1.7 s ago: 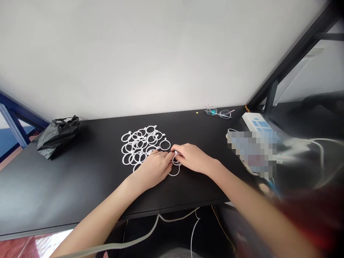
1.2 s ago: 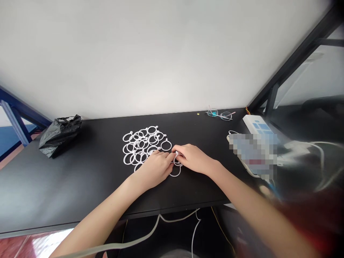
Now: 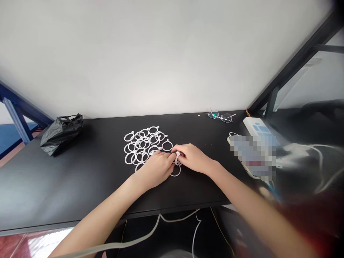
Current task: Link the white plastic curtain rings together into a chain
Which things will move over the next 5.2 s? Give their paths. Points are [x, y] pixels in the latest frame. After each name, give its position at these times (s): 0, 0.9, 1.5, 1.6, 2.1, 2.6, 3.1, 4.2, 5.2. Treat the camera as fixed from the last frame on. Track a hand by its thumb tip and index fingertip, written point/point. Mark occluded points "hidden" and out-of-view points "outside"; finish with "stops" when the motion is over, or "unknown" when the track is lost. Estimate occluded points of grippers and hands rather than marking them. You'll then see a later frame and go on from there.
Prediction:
right hand: [180, 155]/[173, 156] [179, 155]/[174, 157] [181, 156]/[178, 159] stops

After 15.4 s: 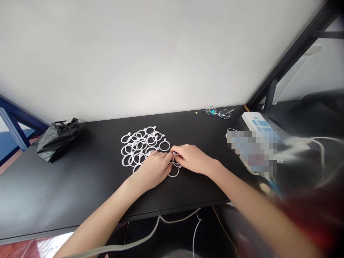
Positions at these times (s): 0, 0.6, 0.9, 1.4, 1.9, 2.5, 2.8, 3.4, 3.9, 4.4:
left hand: [170, 162]/[170, 165] [170, 162]/[170, 165] [170, 162]/[170, 165] [170, 162]/[170, 166] [170, 162]/[170, 165] [170, 162]/[170, 166] [170, 162]/[170, 166] [170, 162]/[171, 165] [170, 160]/[170, 162] [171, 154]/[172, 156]
right hand: [179, 155]/[178, 159] [178, 156]/[177, 159] [178, 156]/[178, 159] [178, 155]/[178, 159] [178, 156]/[179, 159] [178, 156]/[179, 159] [178, 155]/[180, 159] [178, 156]/[177, 159] [177, 155]/[174, 158] [177, 151]/[172, 153]

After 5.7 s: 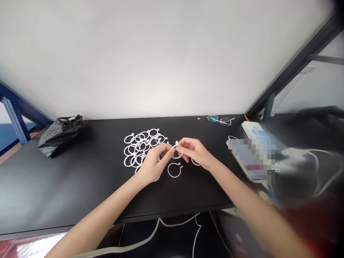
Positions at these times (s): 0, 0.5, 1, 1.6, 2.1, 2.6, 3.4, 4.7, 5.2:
white plastic curtain ring: [176, 151] [168, 149] stops
white plastic curtain ring: [174, 170] [175, 170] [170, 163] [167, 154] [167, 154] hidden hidden [164, 159] [164, 159]
white plastic curtain ring: [197, 161] hidden hidden hidden hidden [199, 157] [185, 148] [168, 146] [168, 146]
left hand: [174, 149]/[173, 157] [165, 149]/[161, 157] [172, 149]/[168, 150] [173, 151]/[172, 155] [173, 150]/[171, 157] [173, 156]/[169, 156] [172, 156]/[171, 154] [173, 147]/[172, 145] [173, 146]/[175, 146]
right hand: [175, 149]/[177, 150] [180, 173]/[178, 163] [177, 164]/[178, 162] [176, 153]/[175, 154] [175, 151]/[174, 153] [185, 143]/[194, 150] [184, 145]/[184, 143] [175, 150]/[177, 154] [177, 148]/[180, 154]

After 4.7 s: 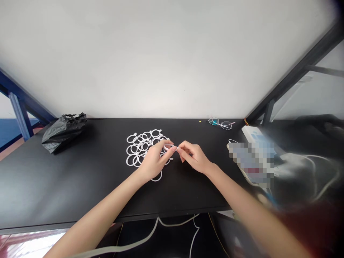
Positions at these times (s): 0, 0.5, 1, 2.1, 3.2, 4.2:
white plastic curtain ring: [170, 147] [171, 147] [135, 136] hidden hidden hidden
pile of white curtain rings: [146, 149] [146, 149] [146, 149] [167, 152] [167, 144] [166, 141]
left hand: [175, 147]/[174, 146] [176, 147]/[177, 147] [143, 130]/[141, 133] [167, 135]/[166, 132] [159, 140]/[162, 137] [153, 143]/[155, 142]
right hand: [177, 151]/[179, 154] [179, 149]/[181, 154] [179, 147]/[179, 149] [174, 155]/[169, 147] [177, 138]/[176, 138] [183, 133]/[181, 134]

